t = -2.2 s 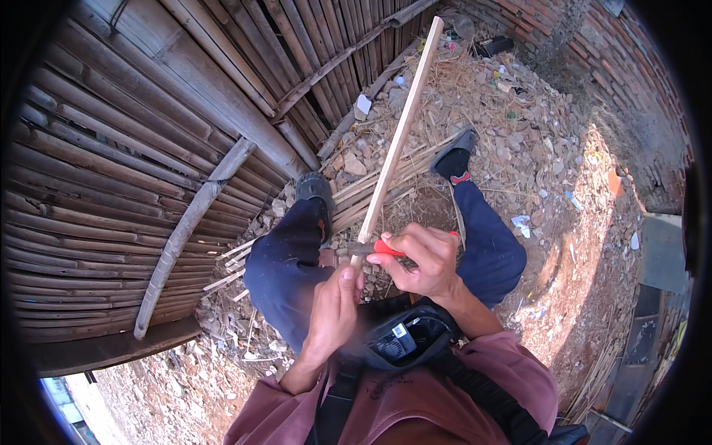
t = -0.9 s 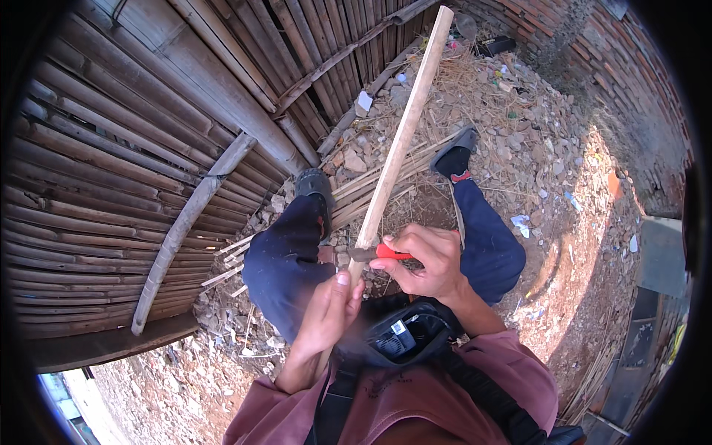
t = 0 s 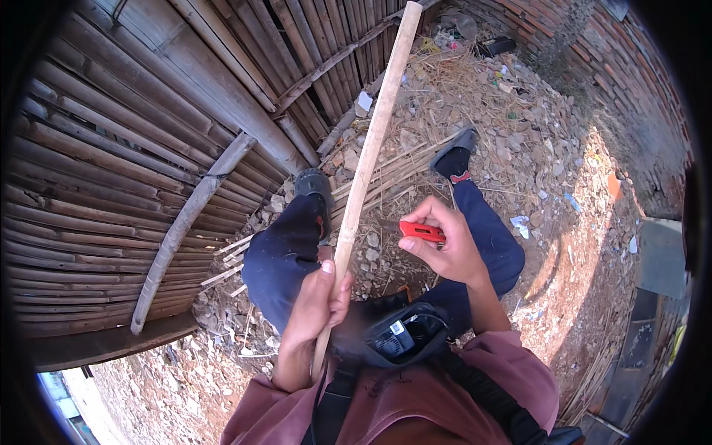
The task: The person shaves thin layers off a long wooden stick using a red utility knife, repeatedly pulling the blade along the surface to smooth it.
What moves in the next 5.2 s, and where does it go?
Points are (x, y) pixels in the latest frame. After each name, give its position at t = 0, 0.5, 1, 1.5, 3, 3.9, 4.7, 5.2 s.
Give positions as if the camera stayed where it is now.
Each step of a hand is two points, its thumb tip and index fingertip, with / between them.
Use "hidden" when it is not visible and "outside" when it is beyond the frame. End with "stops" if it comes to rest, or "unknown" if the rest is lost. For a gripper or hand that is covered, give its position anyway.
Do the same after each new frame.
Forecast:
long pale bamboo stick: (358, 191) (375, 184) (379, 185) (382, 184) (364, 185) (381, 180) (401, 174) (388, 171)
red utility knife: (421, 231) (394, 250) (404, 243) (394, 258) (404, 242) (421, 212) (420, 216) (412, 204)
left hand: (325, 257)/(346, 288) (335, 261)/(355, 295) (344, 269)/(352, 302) (338, 266)/(349, 305) (332, 272)/(346, 295) (363, 282)/(356, 286) (366, 285)/(355, 287) (360, 281)/(353, 285)
right hand: (400, 243)/(413, 226) (372, 264)/(390, 243) (381, 248)/(400, 236) (374, 272)/(388, 253) (379, 260)/(398, 235) (393, 220)/(417, 206) (392, 228)/(419, 207) (387, 212)/(409, 197)

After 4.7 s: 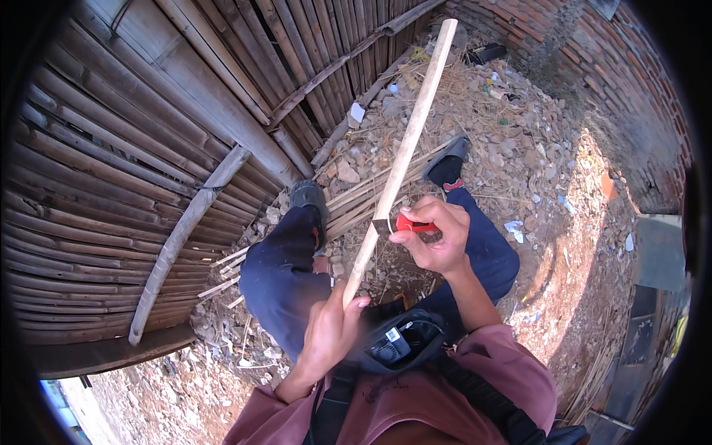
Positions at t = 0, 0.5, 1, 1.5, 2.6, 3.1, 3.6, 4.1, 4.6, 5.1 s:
long pale bamboo stick: (393, 185) (380, 183) (355, 191) (364, 190) (371, 174) (371, 179) (354, 198) (363, 199) (355, 209) (363, 217)
red utility knife: (412, 225) (404, 213) (407, 164) (394, 183) (398, 147) (402, 115) (445, 117) (411, 151) (418, 176) (419, 175)
left hand: (361, 294)/(351, 296) (355, 290)/(349, 294) (343, 300)/(335, 303) (350, 287)/(346, 295) (356, 269)/(353, 270) (355, 278)/(353, 280) (346, 287)/(343, 293) (359, 270)/(341, 259) (360, 240)/(346, 221) (361, 239)/(359, 241)
right hand: (385, 238)/(411, 217) (379, 222)/(400, 207) (384, 172)/(399, 158) (396, 180)/(385, 163) (400, 141)/(398, 131) (402, 114)/(398, 107) (433, 100)/(416, 99) (396, 124)/(372, 128) (383, 174)/(379, 181) (392, 176)/(384, 183)

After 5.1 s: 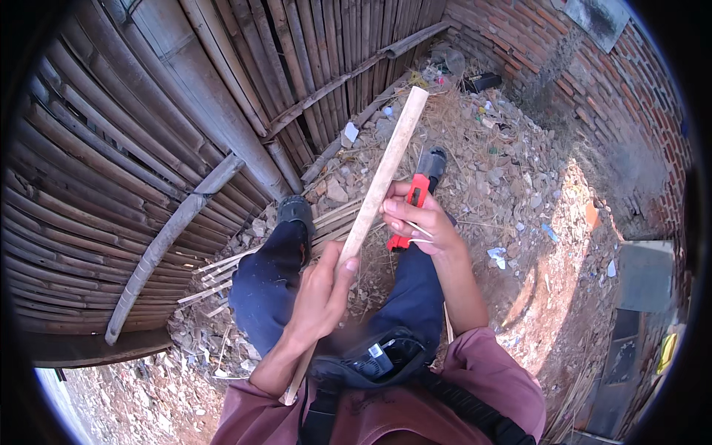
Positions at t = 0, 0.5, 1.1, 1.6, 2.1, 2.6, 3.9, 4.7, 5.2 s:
long pale bamboo stick: (356, 238) (341, 233) (349, 238) (349, 238) (331, 242) (332, 242) (322, 250) (332, 253) (337, 252)
red utility knife: (414, 200) (415, 175) (377, 233) (386, 224) (364, 191) (361, 187) (360, 152) (416, 146) (418, 136)
left hand: (353, 259)/(350, 261) (327, 256)/(334, 279) (342, 263)/(350, 271) (344, 259)/(343, 262) (336, 238)/(337, 257) (337, 235)/(339, 253) (328, 242)/(329, 259) (332, 261)/(337, 280) (337, 263)/(342, 272)
right hand: (388, 200)/(379, 206) (396, 171)/(402, 146) (356, 252)/(375, 229) (378, 217)/(373, 202) (370, 188)/(368, 184) (369, 188)/(360, 182) (363, 152)/(361, 148) (400, 126)/(384, 124) (379, 130)/(380, 128)

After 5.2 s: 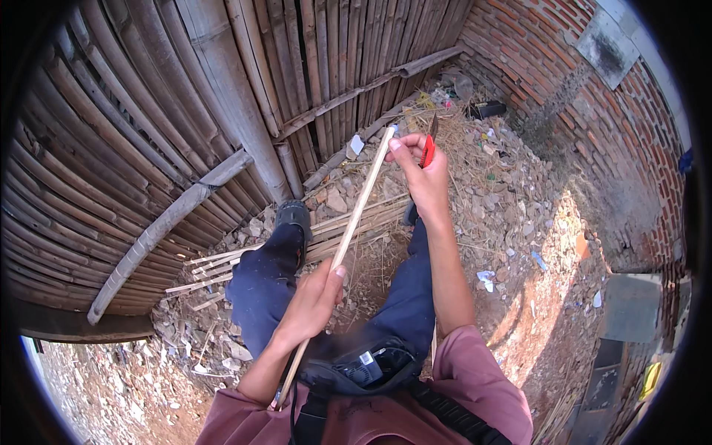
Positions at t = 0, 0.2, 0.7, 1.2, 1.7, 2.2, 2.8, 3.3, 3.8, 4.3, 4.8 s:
long pale bamboo stick: (339, 256) (337, 256) (341, 260) (344, 260) (347, 259) (352, 268) (356, 281) (334, 268) (349, 262) (352, 263) (351, 276)
red utility knife: (427, 154) (420, 161) (416, 172) (374, 254) (380, 248) (401, 229) (440, 169) (422, 184) (376, 266) (394, 246) (413, 222)
left hand: (339, 266)/(342, 276) (336, 265)/(337, 289) (333, 265)/(349, 291) (339, 270)/(356, 280) (340, 274)/(347, 294) (341, 287)/(341, 309) (340, 311)/(343, 328) (325, 294)/(329, 313) (343, 296)/(343, 303) (346, 300)/(343, 306) (346, 306)/(338, 309)
right hand: (392, 143)/(392, 142) (392, 148)/(392, 138) (411, 169)/(402, 157) (355, 265)/(379, 245) (363, 256)/(387, 241) (379, 239)/(403, 225) (425, 162)/(440, 165) (417, 190)/(418, 186) (357, 277)/(376, 260) (375, 250)/(395, 239) (393, 224)/(408, 216)

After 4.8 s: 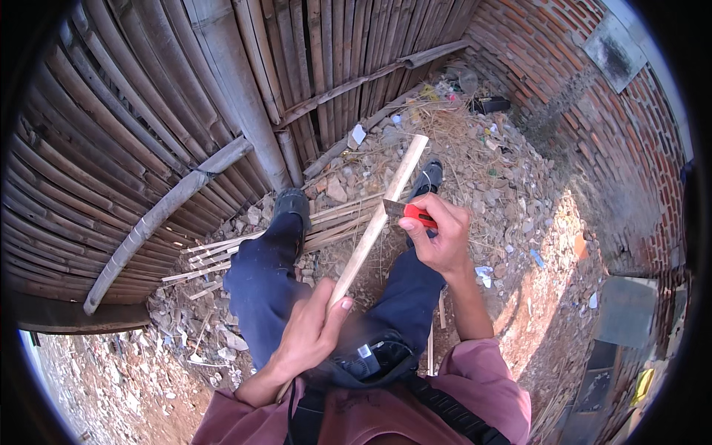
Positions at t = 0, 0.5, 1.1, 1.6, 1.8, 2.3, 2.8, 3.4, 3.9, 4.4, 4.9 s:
long pale bamboo stick: (352, 268) (349, 269) (324, 269) (362, 267) (367, 261) (391, 252) (379, 233) (387, 223) (391, 231) (377, 217) (405, 223)
red utility knife: (417, 215) (431, 189) (429, 191) (428, 193) (439, 182) (486, 166) (402, 256) (389, 270) (429, 238) (406, 265) (398, 276)
left hand: (346, 299)/(337, 302) (342, 303)/(333, 302) (318, 299)/(324, 314) (335, 294)/(363, 309) (322, 306)/(355, 315) (333, 323)/(346, 331) (335, 306)/(347, 324) (335, 300)/(355, 316) (336, 309)/(349, 321) (330, 299)/(347, 296) (348, 310)/(354, 301)
right hand: (398, 216)/(413, 209) (409, 191)/(422, 187) (442, 147)/(429, 151) (407, 182)/(397, 183) (419, 167)/(408, 171) (479, 143)/(459, 141) (379, 265)/(398, 243) (372, 278)/(396, 264) (407, 239)/(429, 229) (382, 272)/(408, 259) (375, 284)/(400, 268)

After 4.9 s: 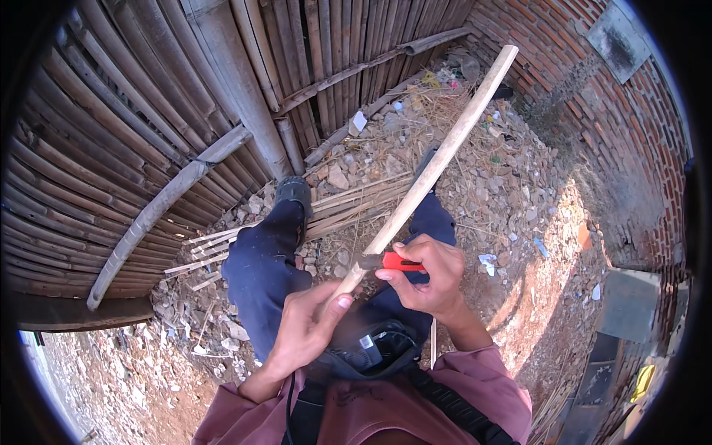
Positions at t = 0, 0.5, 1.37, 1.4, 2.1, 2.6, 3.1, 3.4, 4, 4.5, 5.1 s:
long pale bamboo stick: (406, 208) (397, 210) (379, 213) (379, 213) (353, 214) (384, 217) (382, 223) (378, 247) (385, 237) (372, 233) (354, 228)
red utility knife: (398, 263) (409, 245) (403, 229) (403, 230) (421, 220) (380, 262) (415, 222) (469, 158) (433, 204) (438, 201) (420, 222)
left hand: (348, 297)/(354, 289) (345, 299)/(352, 295) (332, 307)/(339, 306) (332, 307)/(338, 307) (314, 307)/(330, 314) (327, 306)/(341, 309) (327, 315)/(340, 317) (319, 324)/(330, 325) (325, 311)/(336, 305) (338, 283)/(352, 281) (328, 274)/(347, 270)
right hand: (375, 271)/(401, 254) (383, 253)/(411, 238) (380, 237)/(405, 221) (379, 237)/(404, 221) (405, 223)/(412, 209) (360, 274)/(379, 254) (397, 222)/(414, 214) (456, 163)/(457, 166) (411, 197)/(397, 201) (417, 189)/(396, 201) (414, 229)/(416, 201)

